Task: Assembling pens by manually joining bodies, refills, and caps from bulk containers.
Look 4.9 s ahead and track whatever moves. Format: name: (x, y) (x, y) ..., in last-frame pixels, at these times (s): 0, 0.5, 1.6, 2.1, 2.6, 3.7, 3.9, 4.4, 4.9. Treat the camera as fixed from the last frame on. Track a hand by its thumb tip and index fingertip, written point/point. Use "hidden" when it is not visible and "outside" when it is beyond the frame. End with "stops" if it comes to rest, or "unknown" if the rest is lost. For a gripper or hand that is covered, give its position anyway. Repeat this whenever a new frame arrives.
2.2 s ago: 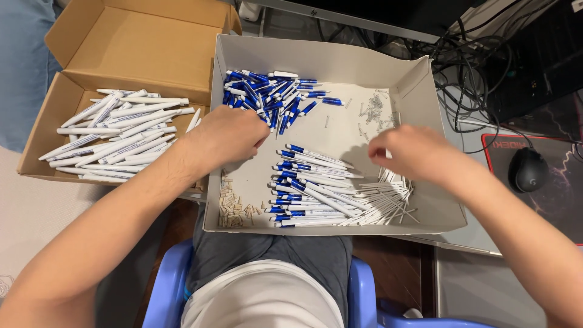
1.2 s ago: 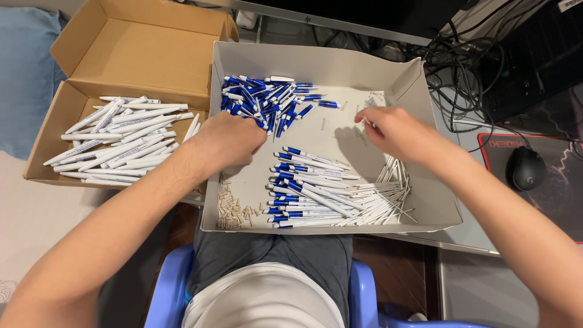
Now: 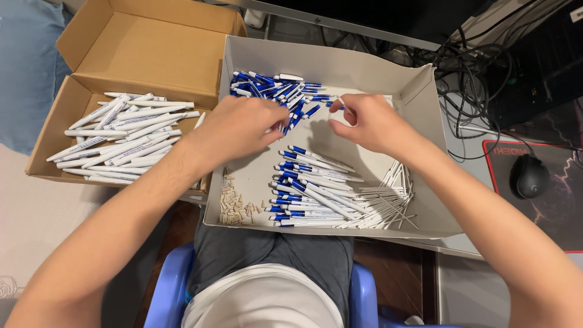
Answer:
thin white ink refill: (346, 108) (350, 137) (341, 145) (339, 145) (344, 146) stops
left hand: (277, 135)/(279, 128) (323, 151)/(326, 149) (315, 144)/(319, 140) (314, 150)/(321, 124) (264, 190)/(257, 181) (257, 189)/(260, 188) (250, 183)/(254, 184) (162, 83)/(168, 89) (157, 111)/(162, 112)
right hand: (335, 125)/(337, 116) (335, 158)/(326, 151) (335, 145)/(328, 144) (331, 144)/(324, 143) (338, 150)/(337, 146) (337, 151)/(334, 149) stops

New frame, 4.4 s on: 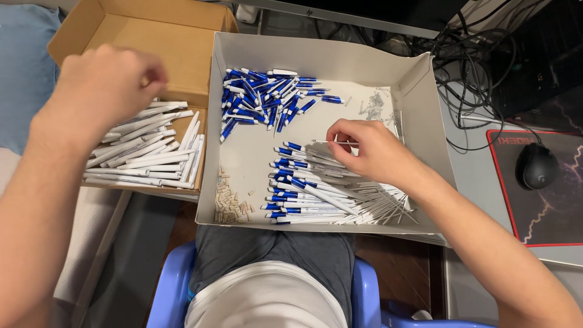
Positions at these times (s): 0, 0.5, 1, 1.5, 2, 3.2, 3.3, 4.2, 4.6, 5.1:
white pen barrel: hidden hidden (263, 85) (286, 111) (293, 123) (274, 91) (270, 90) (271, 83) (278, 92) (279, 98)
thin white ink refill: (341, 142) (341, 141) (355, 116) (355, 116) (335, 125) hidden hidden hidden hidden hidden
small metal spring: (319, 141) (319, 139) (330, 110) (333, 111) hidden hidden hidden hidden hidden hidden
left hand: (152, 82)/(159, 88) (149, 111)/(155, 112) (253, 94)/(246, 81) (267, 122)/(269, 110) (278, 132)/(280, 119) (272, 120)/(281, 57) (268, 119)/(279, 58) (273, 108)/(276, 65) (278, 107)/(289, 66) (273, 113)/(281, 105)
right hand: (334, 144)/(330, 148) (334, 143)/(331, 146) (346, 114)/(342, 116) (346, 113)/(337, 113) (339, 123)/(330, 123) (280, 158)/(275, 161) (267, 168)/(270, 172) (319, 120)/(319, 121) (343, 103)/(337, 105) (346, 108)/(339, 98)

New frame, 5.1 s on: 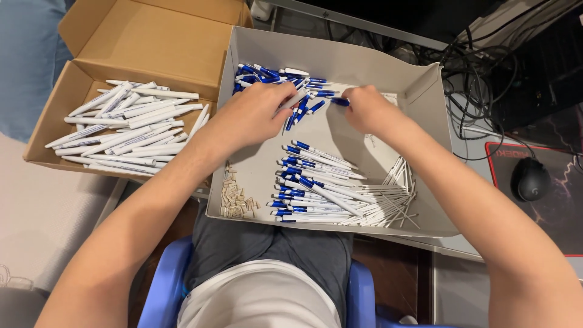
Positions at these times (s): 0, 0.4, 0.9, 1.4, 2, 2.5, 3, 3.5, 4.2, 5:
white pen barrel: (293, 97) (295, 101) (307, 90) (311, 101) (311, 101) (313, 104) (312, 102) stops
blue pen cap with white clip: (340, 101) (338, 110) (334, 111) (322, 119) (317, 124) (321, 130) (319, 129) (317, 129) (318, 128) (363, 102)
left hand: (287, 112)/(295, 104) (288, 112)/(294, 113) (317, 124)/(310, 108) (321, 129)/(311, 113) (317, 132)/(310, 116) (321, 140)/(313, 120) (321, 138)/(311, 117) (317, 138)/(311, 116) (321, 131)/(311, 110) (318, 101)/(315, 106)
right hand: (354, 112)/(347, 102) (356, 115)/(347, 104) (340, 119)/(332, 106) (327, 130)/(319, 121) (330, 124)/(332, 123) (328, 126)/(328, 127) (329, 123)/(324, 120) (329, 129)/(322, 131) (323, 140)/(321, 117) (359, 103)/(352, 98)

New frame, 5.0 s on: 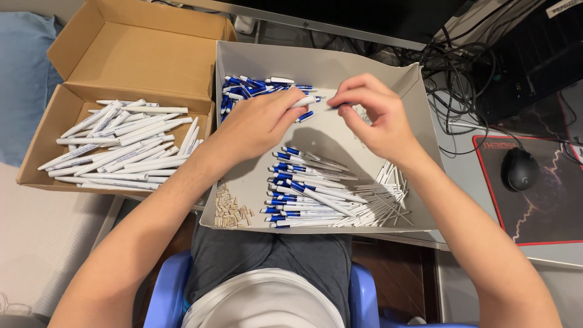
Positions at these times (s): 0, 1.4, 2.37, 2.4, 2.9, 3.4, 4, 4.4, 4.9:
white pen barrel: (291, 106) (288, 122) (286, 148) (286, 148) (286, 153) stops
blue pen cap with white clip: (344, 106) (331, 113) (326, 146) (326, 147) (327, 151) (326, 155) (329, 149) stops
left hand: (300, 107)/(298, 112) (304, 119)/(315, 116) (303, 142)/(312, 139) (305, 146)/(312, 141) (301, 158)/(306, 147) (302, 154)/(303, 153) (302, 157)/(309, 142) (304, 154)/(309, 149) (303, 158)/(309, 148)
right hand: (340, 106)/(333, 102) (328, 118)/(321, 108) (329, 150)/(320, 136) (330, 149)/(320, 137) (327, 151)/(317, 155) (324, 146)/(328, 176) (329, 148)/(323, 155) (331, 139)/(328, 163) (332, 145)/(326, 154)

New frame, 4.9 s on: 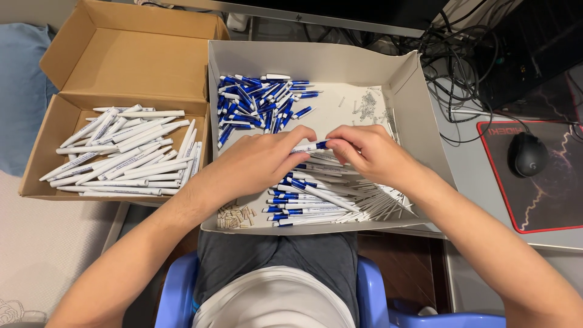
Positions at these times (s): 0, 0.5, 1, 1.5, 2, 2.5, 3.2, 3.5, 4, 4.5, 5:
white pen barrel: (282, 150) (283, 150) (283, 150) (283, 151) (283, 150) (283, 152) (282, 151) (284, 153) (286, 161) (296, 165) (301, 159)
blue pen cap with white clip: (327, 145) (328, 143) (329, 146) (329, 147) (329, 145) (328, 147) (329, 145) (329, 145) (332, 146) (325, 125) (326, 121)
left hand: (302, 155)/(308, 145) (302, 154)/(304, 145) (302, 152)/(307, 144) (305, 155)/(307, 146) (302, 151)/(307, 145) (302, 154)/(307, 147) (299, 152)/(305, 145) (302, 152)/(308, 150) (300, 160)/(297, 174) (306, 158)/(311, 165) (310, 158)/(317, 151)
right hand: (331, 140)/(326, 149) (329, 147)/(323, 141) (328, 147)/(323, 142) (328, 150)/(322, 144) (329, 147)/(322, 140) (330, 146)/(326, 147) (326, 154)/(319, 134) (329, 144)/(324, 144) (331, 142)/(324, 142) (333, 134)/(325, 109) (330, 137)/(324, 103)

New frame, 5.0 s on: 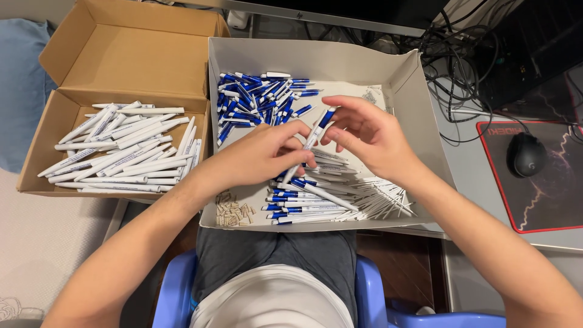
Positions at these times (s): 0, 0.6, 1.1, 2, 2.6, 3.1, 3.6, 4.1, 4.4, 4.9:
white pen barrel: (301, 157) (314, 157) (326, 158) stops
blue pen cap with white clip: (326, 118) (303, 154) (291, 148) stops
thin white ink refill: hidden hidden hidden hidden (330, 121) (295, 135) (289, 142) (289, 141) (290, 139) (294, 132)
small metal spring: hidden hidden hidden hidden hidden hidden hidden (365, 101) (343, 101) (320, 122)
left hand: (310, 155)/(317, 149) (255, 156)/(256, 152) (226, 164)/(229, 168) (248, 136)/(243, 139) (310, 133)/(324, 117) (302, 136)/(300, 139) (289, 138)/(293, 143) (288, 138)/(293, 140) (288, 137)/(294, 139) (290, 131)/(292, 136)
right hand: (330, 135)/(324, 101) (312, 160)/(302, 149) (345, 129)/(338, 126) (380, 171)/(379, 171) (331, 106)/(328, 116) (360, 113)/(368, 115) (364, 135)/(367, 133) (371, 105)/(369, 101) (351, 100)/(347, 105) (331, 125)/(324, 119)

